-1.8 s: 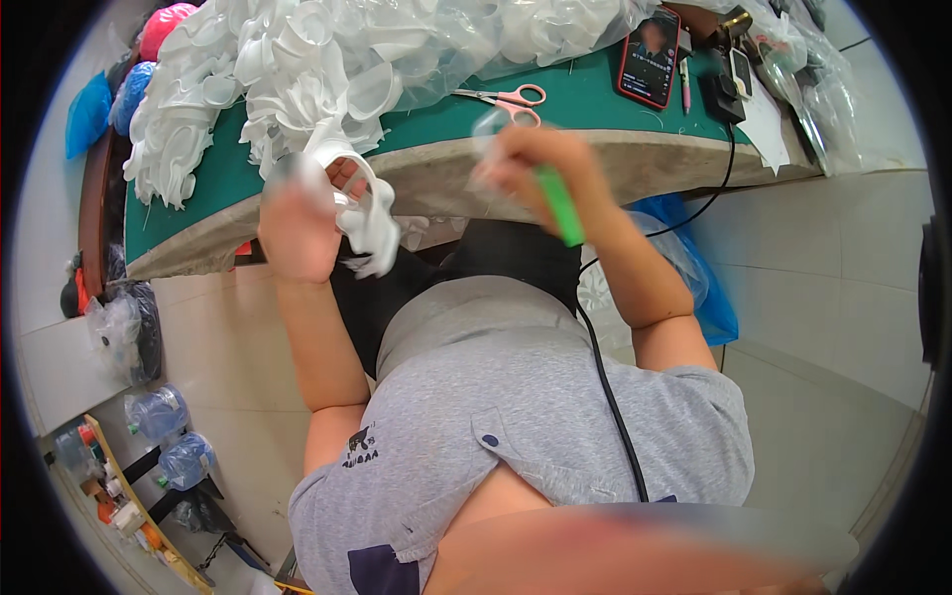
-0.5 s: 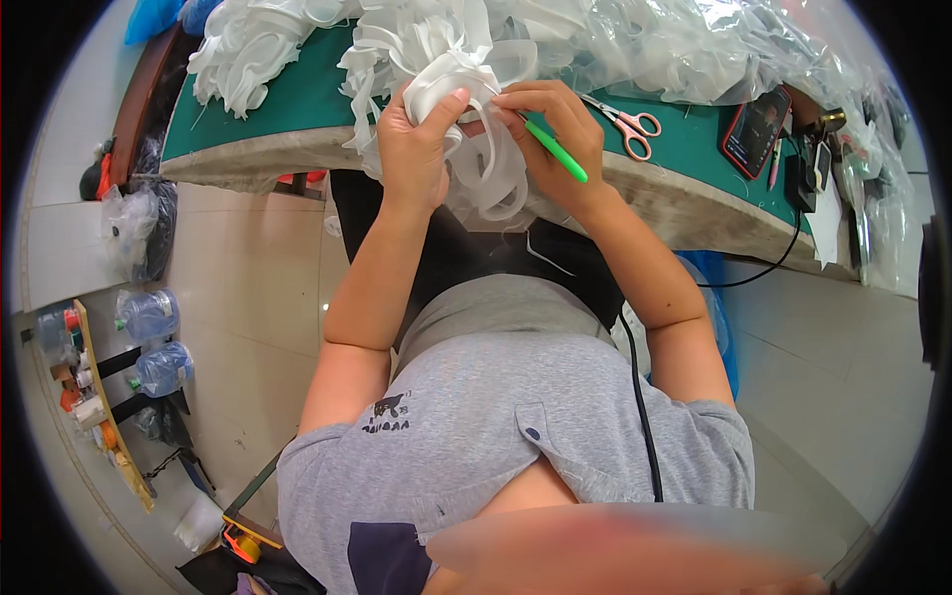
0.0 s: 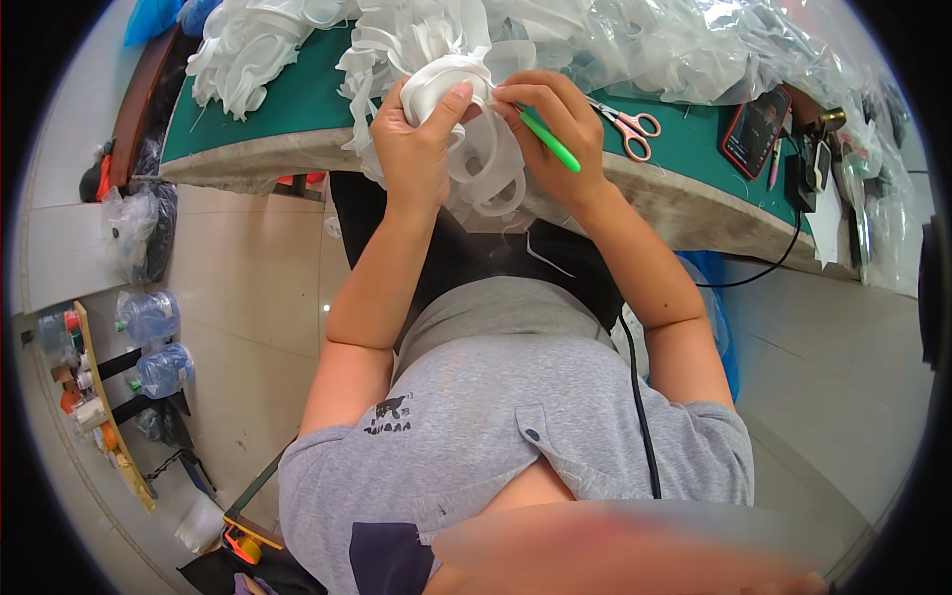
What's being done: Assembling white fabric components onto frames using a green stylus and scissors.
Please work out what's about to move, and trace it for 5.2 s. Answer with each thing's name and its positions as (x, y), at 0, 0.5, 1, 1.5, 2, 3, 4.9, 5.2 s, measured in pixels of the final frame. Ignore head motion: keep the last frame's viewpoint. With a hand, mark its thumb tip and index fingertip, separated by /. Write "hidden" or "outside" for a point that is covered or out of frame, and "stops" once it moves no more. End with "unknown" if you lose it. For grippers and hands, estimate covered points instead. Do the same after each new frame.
green stylus: (547, 140) (634, 145) (591, 200) (556, 216) (670, 177) (633, 220) (683, 176) (630, 207)
bunch of joined white molded pieces: (461, 126) (509, 151) (502, 187) (507, 191) (539, 145) (519, 156) (558, 170) (543, 165)
left hand: (464, 83)/(454, 74) (473, 164)/(500, 87) (490, 165)/(510, 149) (436, 154)/(496, 153) (493, 180)/(490, 142) (523, 143)/(527, 128) (550, 168)/(543, 144) (560, 169)/(537, 123)
right hand: (504, 103)/(509, 92) (574, 107)/(566, 89) (511, 187)/(507, 155) (503, 192)/(491, 175) (633, 113)/(643, 103) (578, 171)/(580, 158) (650, 129)/(659, 114) (584, 177)/(619, 154)

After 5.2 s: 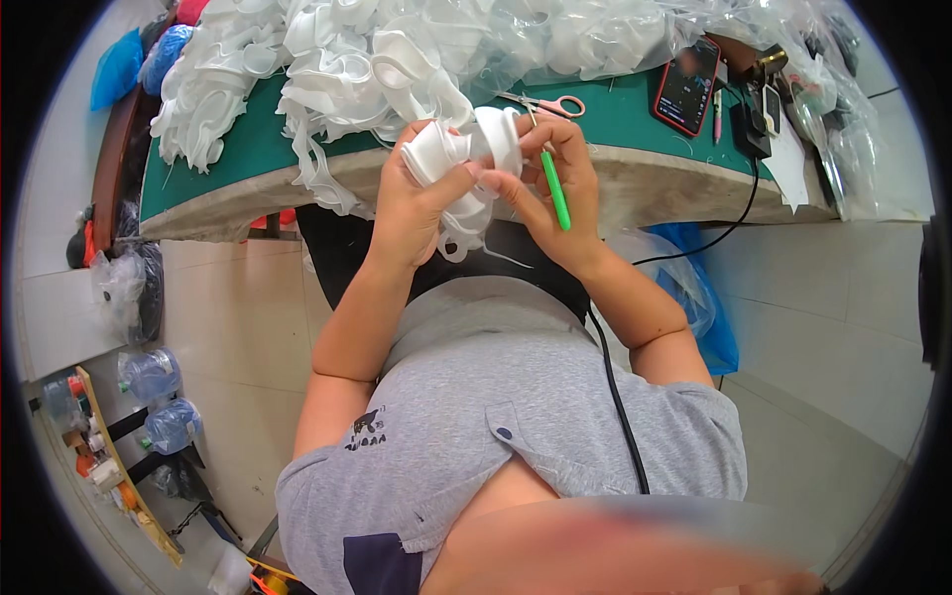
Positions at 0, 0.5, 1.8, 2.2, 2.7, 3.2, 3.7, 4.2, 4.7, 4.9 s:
green stylus: (553, 187) (653, 118) (527, 255) (590, 167) (546, 186) (617, 207) (537, 216) (580, 203) (582, 208) (630, 180)
bunch of joined white molded pieces: (461, 167) (461, 155) (467, 177) (461, 170) (431, 171) (495, 216) (488, 223) (488, 217) (497, 217) (497, 218)
left hand: (477, 166)/(451, 129) (378, 136)/(356, 102) (452, 160)/(470, 147) (423, 137)/(449, 121) (376, 155)/(401, 133) (433, 244)/(425, 218) (505, 247)/(494, 217) (428, 184)/(468, 165) (476, 220)/(469, 188) (470, 213)/(467, 197)
right hand: (502, 169)/(532, 140) (603, 117)/(608, 108) (465, 240)/(497, 213) (558, 132)/(563, 131) (498, 169)/(521, 150) (554, 179)/(584, 173) (495, 206)/(503, 191) (535, 193)/(555, 181) (535, 183)/(558, 177) (589, 130)/(584, 128)

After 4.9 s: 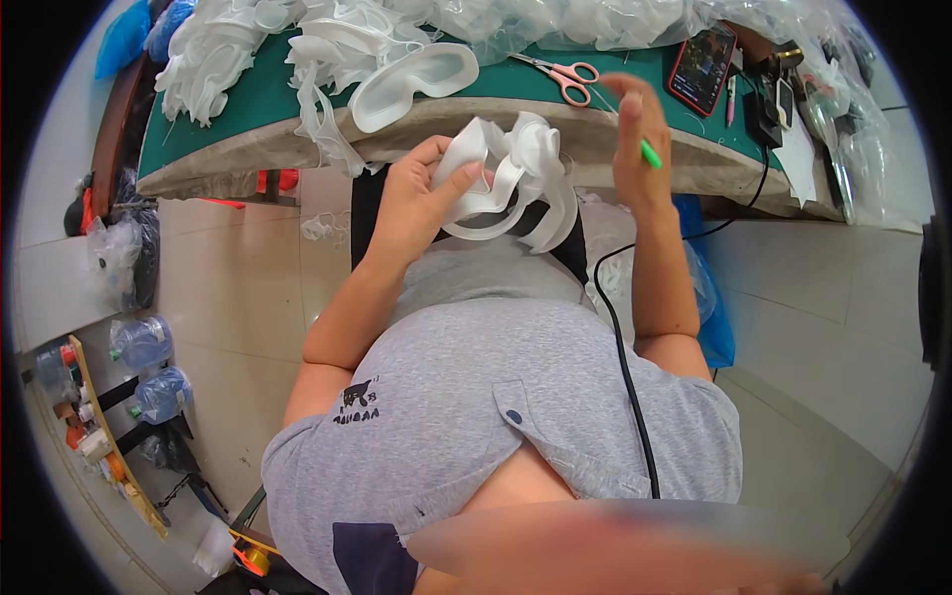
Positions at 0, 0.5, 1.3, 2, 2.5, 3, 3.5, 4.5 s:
green stylus: (647, 152) (579, 93) (572, 213) (571, 211) (564, 217) (563, 218) (558, 218) (564, 200)
pink-handled scissors: (562, 76) (566, 87) (542, 206) (540, 202) (529, 201) (526, 201) (523, 206) (542, 204)
bunch of joined white molded pieces: (509, 178) (496, 173) (471, 177) (471, 178) (468, 177) stops
left hand: (481, 170)/(478, 156) (444, 149)/(442, 143) (459, 152)/(454, 145) stops
right hand: (608, 97)/(603, 97) (591, 102)/(585, 79) (567, 225)/(550, 191) (563, 226)/(548, 190) (558, 227)/(540, 190) (557, 231)/(538, 193) (543, 231)/(532, 193) (552, 209)/(546, 186)

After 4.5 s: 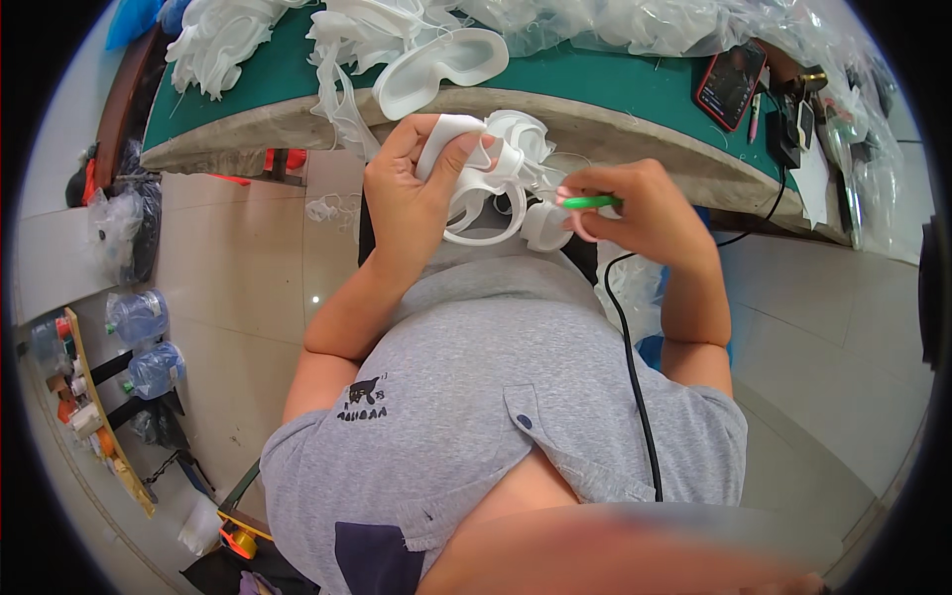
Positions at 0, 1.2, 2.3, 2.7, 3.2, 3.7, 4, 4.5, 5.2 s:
green stylus: (586, 201) (771, 199) (702, 127) (618, 85) (565, 148) (569, 133) (530, 156) (526, 169) (789, 288)
pink-handled scissors: (565, 204) (758, 189) (683, 125) (627, 67) (645, 101) stops
bunch of joined white molded pieces: (491, 167) (484, 187) (504, 176) (505, 168) (511, 159) (518, 173) (513, 178) (510, 181) (454, 141)
white goggle-shaped frame: (439, 68) (439, 68) (439, 68) (439, 68) (439, 68) (467, 92) (497, 119) (502, 123) hidden
left hand: (476, 137)/(471, 130) (468, 177)/(457, 153) (471, 149)/(466, 148) (467, 175)/(514, 177) (484, 142)/(507, 121) (502, 160)/(518, 155) (488, 145)/(496, 165) (485, 142)/(488, 162) (337, 84)/(384, 78)
right hand: (574, 209)/(570, 185) (723, 180)/(732, 173) (683, 124)/(685, 112) (595, 106)/(595, 80) (532, 178)/(533, 146) (541, 152)/(541, 144) (518, 181)/(527, 154) (521, 177)/(530, 160) (745, 319)/(758, 284)

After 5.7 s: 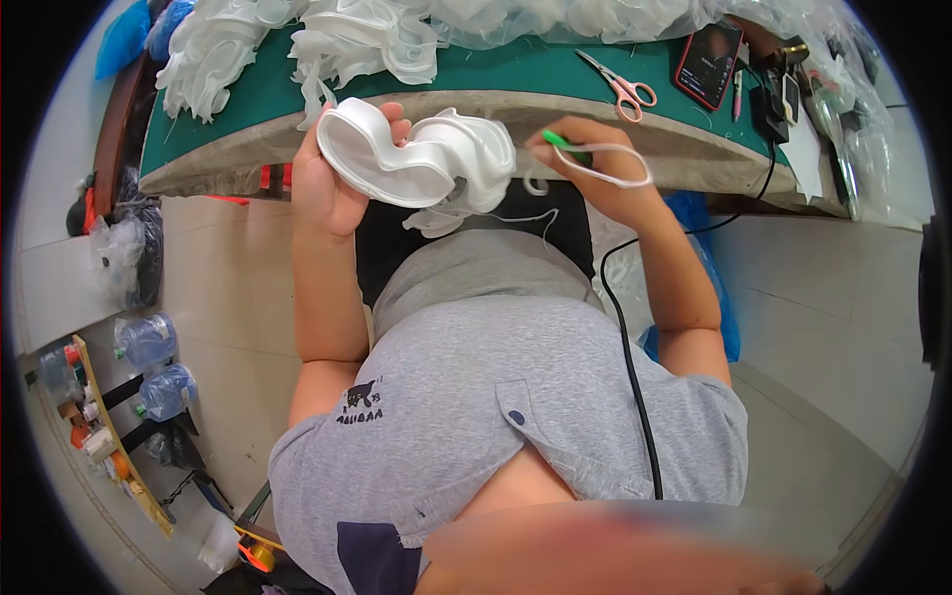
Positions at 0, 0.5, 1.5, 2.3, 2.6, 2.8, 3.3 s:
green stylus: (559, 141) (551, 112) (648, 64) (854, 179) (591, 185) (553, 163) (626, 102)
bunch of joined white molded pieces: (424, 158) (428, 159) (479, 169) (446, 149) (457, 138) (435, 141) (455, 137)
thin white trim strip: (607, 164) (590, 134) (654, 110) (819, 205) (635, 184) (579, 168) (539, 214)
left hand: (316, 110)/(368, 99) (305, 116)/(363, 106) (478, 175)/(473, 154) (385, 107)/(407, 99) (383, 112)/(417, 93) (361, 119)/(407, 88) (435, 151)/(440, 107)
right hand: (545, 153)/(538, 143) (520, 129)/(522, 126) (615, 58)/(598, 60) (842, 143)/(834, 135) (583, 199)/(577, 187) (567, 165)/(562, 156) (571, 109)/(558, 105)

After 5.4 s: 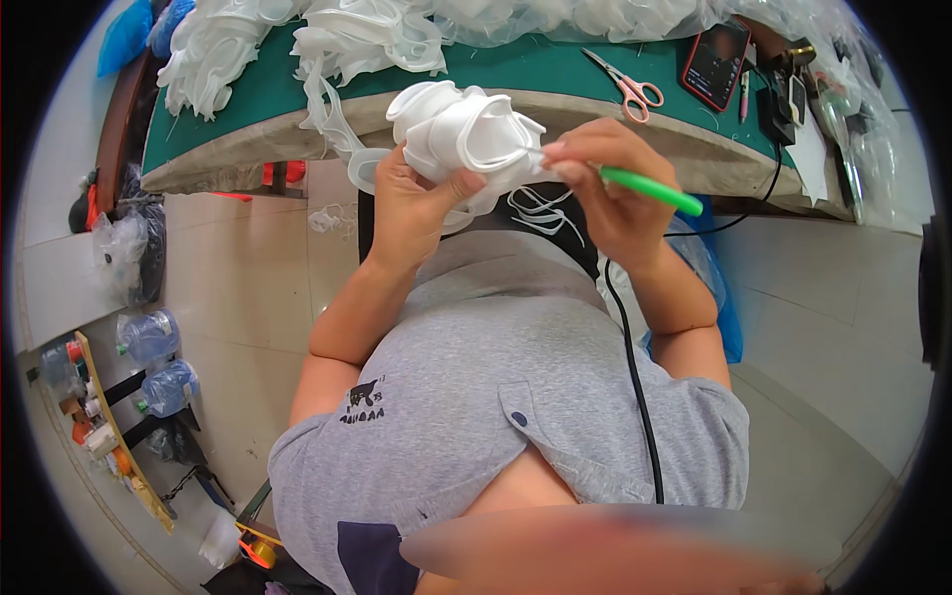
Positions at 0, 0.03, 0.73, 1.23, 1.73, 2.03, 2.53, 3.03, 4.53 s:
green stylus: (647, 187) (640, 199) (582, 199) (557, 212) (572, 169) (577, 170) (571, 172) (565, 177) (570, 161)
left hand: (485, 174)/(472, 131) (486, 176)/(472, 132) (490, 185)/(479, 154) (488, 181)/(485, 145) (471, 163)/(480, 140) (477, 155)/(484, 136) (478, 146)/(476, 132) (458, 136)/(492, 128) (476, 154)/(455, 101)
right hand: (551, 169)/(548, 152) (545, 173)/(542, 155) (524, 184)/(519, 170) (525, 167)/(513, 151) (506, 171)/(541, 146) (503, 172)/(542, 164) (505, 174)/(541, 163) (523, 144)/(546, 138) (511, 147)/(562, 135)

